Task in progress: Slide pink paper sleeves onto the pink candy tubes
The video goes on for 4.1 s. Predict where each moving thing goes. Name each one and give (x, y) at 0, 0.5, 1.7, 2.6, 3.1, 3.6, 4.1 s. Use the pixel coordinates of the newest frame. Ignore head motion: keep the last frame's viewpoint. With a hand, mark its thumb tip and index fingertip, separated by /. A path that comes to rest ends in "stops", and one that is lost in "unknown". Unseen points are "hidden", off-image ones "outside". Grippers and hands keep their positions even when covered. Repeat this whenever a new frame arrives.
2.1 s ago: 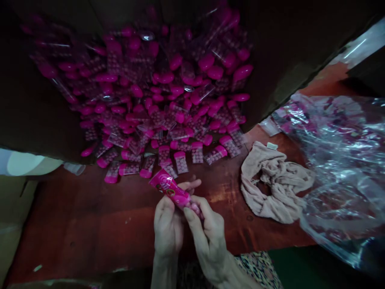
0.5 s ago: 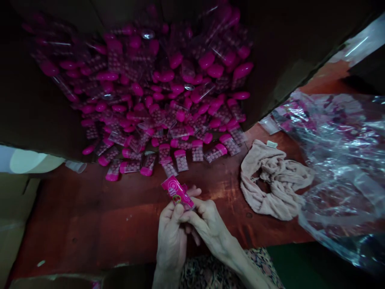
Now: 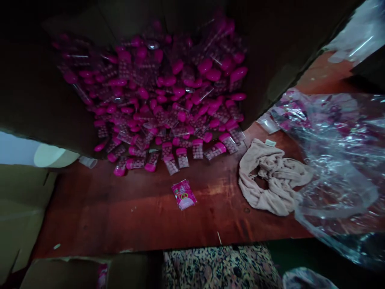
pink printed sleeve: (184, 194) (184, 194) (180, 193) (153, 188) (159, 183) (165, 179) (167, 173)
clear candy tube with pink cap: (182, 157) (182, 157) (182, 157) (180, 153) (179, 189) (183, 191) (185, 190)

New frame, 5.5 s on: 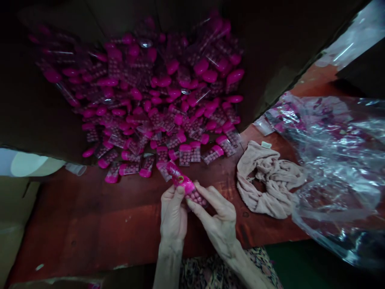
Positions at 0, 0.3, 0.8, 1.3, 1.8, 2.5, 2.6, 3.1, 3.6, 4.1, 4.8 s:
pink printed sleeve: (177, 175) (176, 177) (176, 179) (182, 180) (179, 183) (178, 181) (177, 182) (177, 196) (168, 184) (172, 186) (182, 183)
clear candy tube with pink cap: (195, 193) (194, 196) (195, 199) (190, 202) (188, 203) (191, 202) (189, 200) (187, 217) (179, 207) (182, 213) (186, 212)
left hand: (183, 184)/(186, 182) (184, 187)/(187, 184) (184, 191)/(194, 187) (175, 185)/(189, 181) (179, 192)/(189, 186) (180, 193)/(191, 188) (178, 193)/(184, 185) (174, 208)/(177, 206) (167, 195)/(182, 189) (175, 198)/(180, 199) (178, 191)/(185, 202)
right hand: (193, 200)/(192, 186) (194, 202)/(192, 187) (193, 205)/(193, 191) (185, 204)/(182, 212) (183, 206)/(182, 215) (185, 205)/(185, 213) (184, 205)/(187, 218) (182, 220)/(182, 234) (177, 212)/(174, 209) (188, 198)/(183, 199) (191, 189)/(191, 198)

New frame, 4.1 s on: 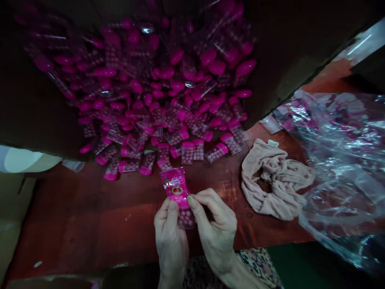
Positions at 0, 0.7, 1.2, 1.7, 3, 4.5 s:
pink printed sleeve: (175, 186) (185, 183) (163, 174) (164, 177) (176, 178) (192, 229)
clear candy tube with pink cap: (184, 214) (188, 211) (173, 198) (180, 198) (198, 182) (198, 182)
left hand: (179, 199)/(183, 200) (181, 191)/(188, 203) (162, 189)/(170, 190) (166, 185)/(175, 185) unknown
right hand: (192, 199)/(187, 201) (195, 190)/(195, 199) (180, 205)/(177, 204) (183, 201)/(176, 195) (192, 197)/(185, 182) (210, 219)/(202, 220)

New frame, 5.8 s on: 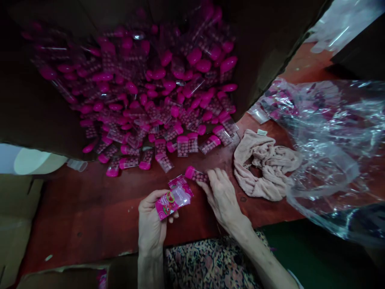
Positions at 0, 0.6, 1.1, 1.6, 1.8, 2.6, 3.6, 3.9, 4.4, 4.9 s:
pink printed sleeve: (172, 201) (171, 201) (177, 203) (178, 201) (178, 200) (175, 198) (177, 198) (174, 195) (172, 180) (173, 175)
clear candy tube with pink cap: (197, 175) (201, 191) (206, 196) (206, 195) (207, 192) (208, 188) (207, 199) (205, 197) (201, 197) (198, 197)
left hand: (171, 199)/(168, 193) (172, 199)/(168, 192) (178, 197)/(174, 190) (179, 195)/(176, 188) (178, 194)/(174, 187) (176, 191)/(174, 186) (178, 191)/(175, 184) (158, 189)/(171, 182) (183, 183)/(180, 177) (176, 180)/(189, 179)
right hand: (201, 178)/(201, 177) (202, 196)/(204, 188) (211, 199)/(209, 186) (211, 197)/(208, 184) (212, 195)/(210, 182) (220, 197)/(211, 191) (211, 206)/(204, 187) (207, 203)/(202, 184) (202, 201)/(198, 183) (202, 202)/(196, 187)

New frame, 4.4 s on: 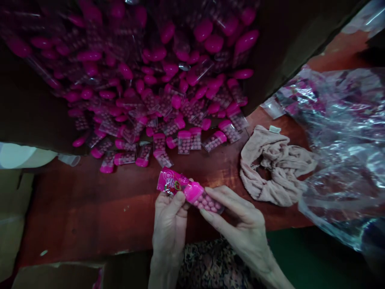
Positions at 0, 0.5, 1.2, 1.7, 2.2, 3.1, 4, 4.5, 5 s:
pink printed sleeve: (172, 183) (173, 178) (175, 176) (170, 173) (191, 177) (197, 172) (195, 170) (197, 173) (172, 164)
clear candy tube with pink cap: (203, 199) (200, 199) (200, 197) (193, 195) (193, 198) (193, 202) (193, 200) (195, 200) (190, 182)
left hand: (185, 187)/(181, 179) (177, 184)/(191, 182) (183, 187)/(200, 184) (185, 188)/(194, 181) unknown
right hand: (206, 209)/(203, 190) (205, 209)/(199, 194) (204, 208)/(204, 190) (206, 204)/(204, 182) (198, 188)/(195, 210) (207, 180)/(204, 180) (211, 178)/(205, 184) (210, 186)/(206, 196) (193, 190)/(186, 183)

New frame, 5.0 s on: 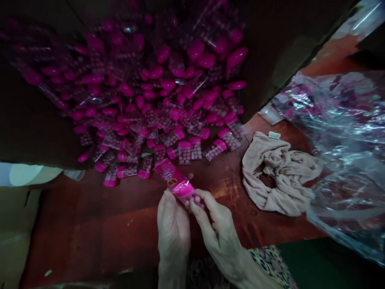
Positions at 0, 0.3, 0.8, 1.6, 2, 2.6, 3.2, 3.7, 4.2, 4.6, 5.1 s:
pink printed sleeve: (173, 177) (174, 181) (176, 197) (166, 223) (170, 234) (150, 218) (165, 211) (186, 219) (198, 223) (188, 212) (196, 204)
clear candy tube with pink cap: (191, 196) (196, 208) (202, 228) (192, 244) (193, 254) (181, 243) (186, 242) (233, 195) (213, 195) (216, 180) (216, 179)
left hand: (173, 188)/(183, 185) (180, 190)/(196, 194) (187, 210)/(204, 209) (144, 224)/(187, 201) (172, 217)/(197, 222) (138, 204)/(162, 197) (157, 196)/(180, 194) (195, 221)/(199, 216) (215, 227)/(210, 213) (200, 209)/(199, 214) (179, 216)/(190, 201)
right hand: (195, 204)/(188, 197) (202, 221)/(192, 201) (214, 249)/(197, 228) (205, 262)/(190, 244) (194, 260)/(181, 242) (180, 252)/(172, 237) (185, 250)/(173, 235) (235, 190)/(241, 173) (212, 194)/(223, 178) (221, 172)/(221, 158) (207, 190)/(206, 196)

